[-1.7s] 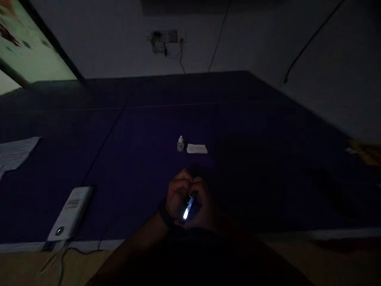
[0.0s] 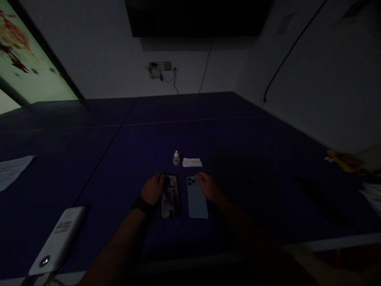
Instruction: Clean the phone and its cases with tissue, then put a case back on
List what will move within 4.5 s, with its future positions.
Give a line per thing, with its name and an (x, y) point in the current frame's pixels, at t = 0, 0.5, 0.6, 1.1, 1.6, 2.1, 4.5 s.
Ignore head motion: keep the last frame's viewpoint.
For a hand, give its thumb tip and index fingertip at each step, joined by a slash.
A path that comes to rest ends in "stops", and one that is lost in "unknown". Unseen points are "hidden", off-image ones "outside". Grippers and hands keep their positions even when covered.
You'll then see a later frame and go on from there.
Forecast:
small dropper bottle with white cap: (176, 159) (176, 159) (176, 159) (176, 159) (176, 159) (176, 159) (190, 150)
left hand: (164, 175)/(166, 182) (165, 180)/(165, 181) (165, 180)/(165, 181) (165, 180)/(165, 181) (176, 184)/(164, 183) (172, 174)/(168, 169) (191, 146)/(191, 147)
right hand: (192, 176)/(192, 174) (191, 178)/(192, 179) (192, 177)/(193, 181) (194, 178)/(193, 181) (196, 172)/(198, 171) (194, 160)/(190, 159) unknown

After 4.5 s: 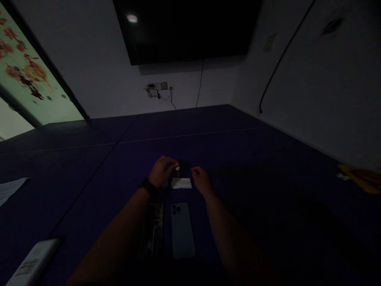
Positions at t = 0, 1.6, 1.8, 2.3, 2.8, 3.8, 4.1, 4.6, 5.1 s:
patterned phone case with white interior: (152, 231) (152, 231) (152, 231) (152, 231) (152, 231) (152, 231) (152, 231) (157, 220) (156, 219)
folded white tissue: (182, 184) (182, 184) (182, 184) (180, 183) (176, 180) (145, 238) (162, 223) (184, 206) (192, 202)
small dropper bottle with white cap: (177, 170) (162, 178) stops
left hand: (178, 165)/(179, 167) (160, 166)/(160, 166) (162, 172)/(162, 173) (164, 188)/(165, 186) (170, 186)/(175, 188) (149, 219)/(155, 222) (146, 209)/(150, 211) (166, 225)/(151, 209) (168, 223)/(150, 210)

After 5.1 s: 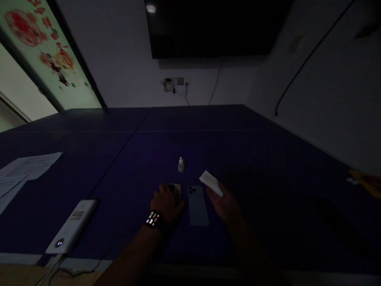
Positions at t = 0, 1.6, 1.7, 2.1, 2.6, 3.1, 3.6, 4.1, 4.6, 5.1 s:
patterned phone case with white interior: (175, 196) (175, 190) (173, 194) (176, 197) (180, 204) hidden hidden (178, 203) stops
folded white tissue: (211, 183) (195, 164) (189, 168) (188, 171) (175, 175) (173, 183) (172, 184) (168, 185) (170, 183) (170, 192)
left hand: (185, 200)/(168, 189) (167, 179)/(182, 180) (167, 180)/(182, 181) (170, 182)/(184, 185) (175, 188)/(189, 195) unknown
right hand: (218, 183)/(217, 181) (214, 167)/(211, 169) (207, 171)/(205, 175) (204, 175)/(200, 179) (181, 195)/(173, 188) (181, 201)/(172, 196) (183, 202)/(172, 194) (178, 199)/(168, 194) (178, 200)/(168, 192) (179, 203)/(170, 197)

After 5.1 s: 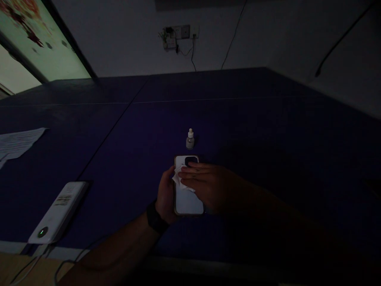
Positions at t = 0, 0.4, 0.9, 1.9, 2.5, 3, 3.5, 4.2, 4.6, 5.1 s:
folded white tissue: (179, 179) (181, 173) (178, 170) (177, 170) (181, 181) (180, 170) (179, 175) (179, 170) (178, 177) (177, 168)
right hand: (189, 188)/(176, 181) (189, 187)/(177, 177) (190, 184)/(177, 171) (188, 188)/(174, 176) (186, 191)/(184, 190) (188, 183)/(181, 182) (186, 186)/(179, 185) (185, 184)/(177, 181) (185, 188)/(178, 186) (185, 184)/(177, 178)

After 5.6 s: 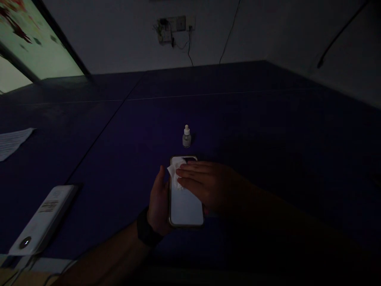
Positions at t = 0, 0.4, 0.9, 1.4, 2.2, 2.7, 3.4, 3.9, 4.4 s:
folded white tissue: (176, 172) (174, 179) (177, 177) (179, 181) (177, 177) (178, 180) (175, 195) (181, 188) (173, 198)
left hand: (167, 165)/(191, 166) (168, 170)/(187, 175) (169, 169)/(195, 172) (169, 169)/(194, 172) (170, 166)/(197, 171) (172, 168)/(197, 173) (171, 166)/(184, 166) (174, 168)/(184, 164) (175, 168)/(185, 165)
right hand: (181, 187)/(175, 182) (180, 191)/(175, 190) (183, 192)/(178, 192) (185, 193)/(180, 191) (185, 191)/(179, 187) (186, 191)/(181, 187) (179, 203)/(182, 206) (180, 201)/(186, 206) (177, 208)/(183, 211)

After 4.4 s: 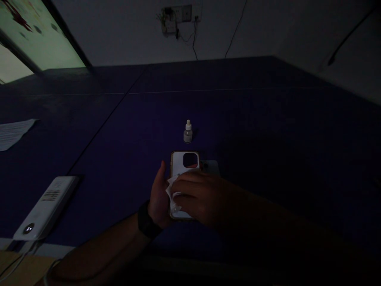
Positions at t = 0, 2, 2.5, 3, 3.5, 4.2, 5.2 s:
folded white tissue: (173, 191) (174, 194) (180, 183) (176, 197) (176, 193) (175, 187) (179, 199)
left hand: (175, 162)/(186, 159) (166, 163)/(184, 167) (171, 164)/(184, 162) (173, 162)/(184, 159) unknown
right hand: (177, 201)/(182, 204) (177, 202)/(185, 206) (178, 195)/(186, 199) (177, 204)/(185, 208) (178, 203)/(186, 207) (178, 196)/(185, 202) (182, 199)/(191, 207)

